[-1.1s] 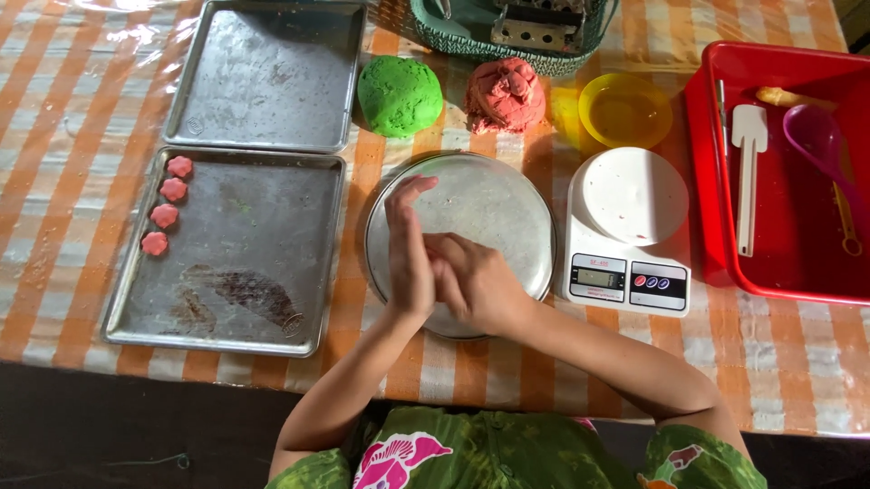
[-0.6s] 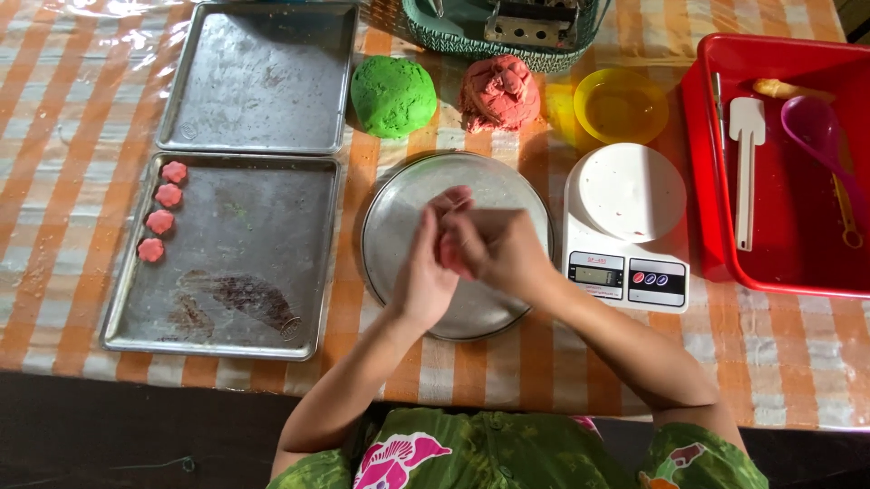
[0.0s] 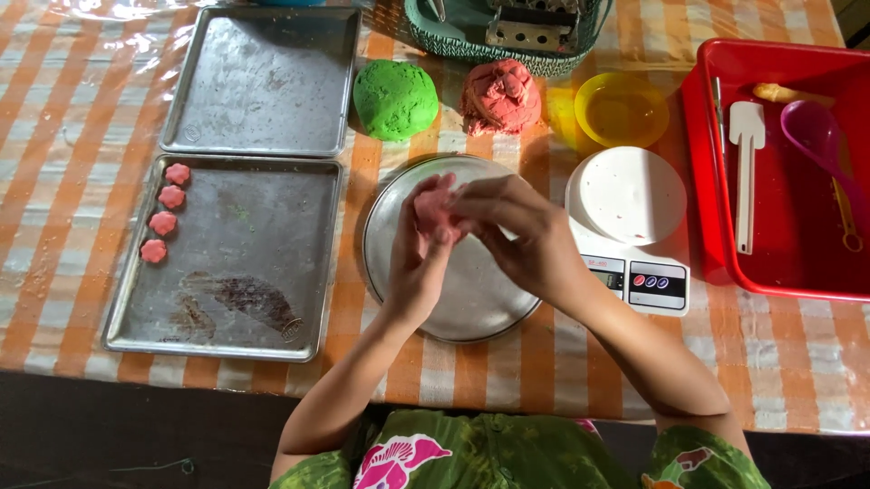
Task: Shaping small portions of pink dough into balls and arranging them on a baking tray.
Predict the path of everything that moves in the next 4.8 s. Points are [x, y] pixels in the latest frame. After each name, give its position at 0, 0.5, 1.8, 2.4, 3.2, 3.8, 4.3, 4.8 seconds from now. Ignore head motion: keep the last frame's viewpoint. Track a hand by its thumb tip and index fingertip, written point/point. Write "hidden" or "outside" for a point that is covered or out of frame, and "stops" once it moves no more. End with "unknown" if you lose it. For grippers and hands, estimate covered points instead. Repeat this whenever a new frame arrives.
small pink dough ball: [436, 212] [443, 244] [478, 278] [455, 267] [447, 263] [471, 258] [440, 280] [464, 255]
left hand: [450, 229]/[436, 178] [430, 212]/[452, 217] [503, 261]/[485, 266] [422, 221]/[457, 212] [412, 218]/[452, 184] [466, 236]/[498, 229] [398, 203]/[455, 176] [450, 230]/[467, 204]
right hand: [457, 221]/[448, 206] [452, 253]/[444, 230] [474, 258]/[478, 268] [457, 256]/[442, 254] [453, 250]/[441, 240] [515, 205]/[497, 169] [447, 246]/[422, 274] [496, 228]/[470, 192]

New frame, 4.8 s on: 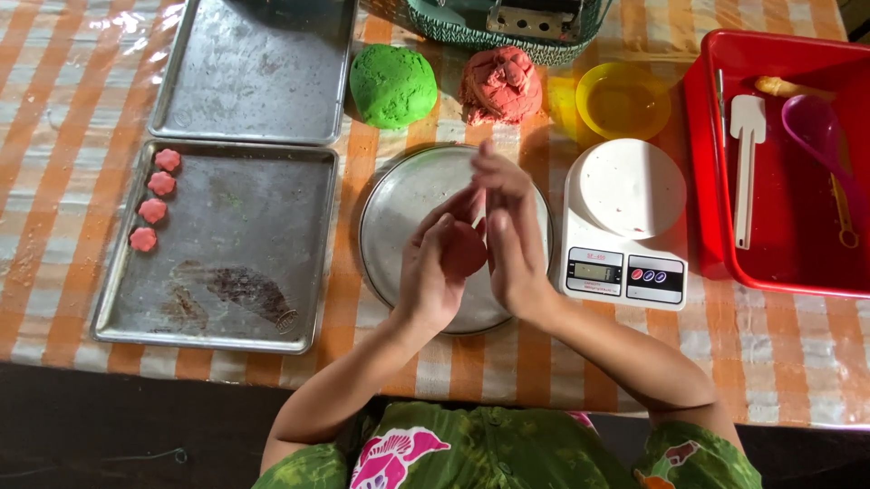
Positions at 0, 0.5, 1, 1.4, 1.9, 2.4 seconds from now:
small pink dough ball: [464, 250] [460, 232] [466, 230] [455, 219] stops
metal knife: [722, 111] [722, 111] [722, 111] [722, 111] [753, 180] [561, 144]
left hand: [449, 224]/[466, 198] [417, 195]/[434, 172] [477, 262]/[455, 203] [466, 241]/[446, 196] [445, 255]/[436, 211] [401, 222]/[395, 212]
right hand: [498, 223]/[470, 186] [461, 180]/[446, 208] [462, 179]/[441, 173] [602, 102]/[577, 109] [745, 194]/[742, 193] [616, 194]/[626, 173]

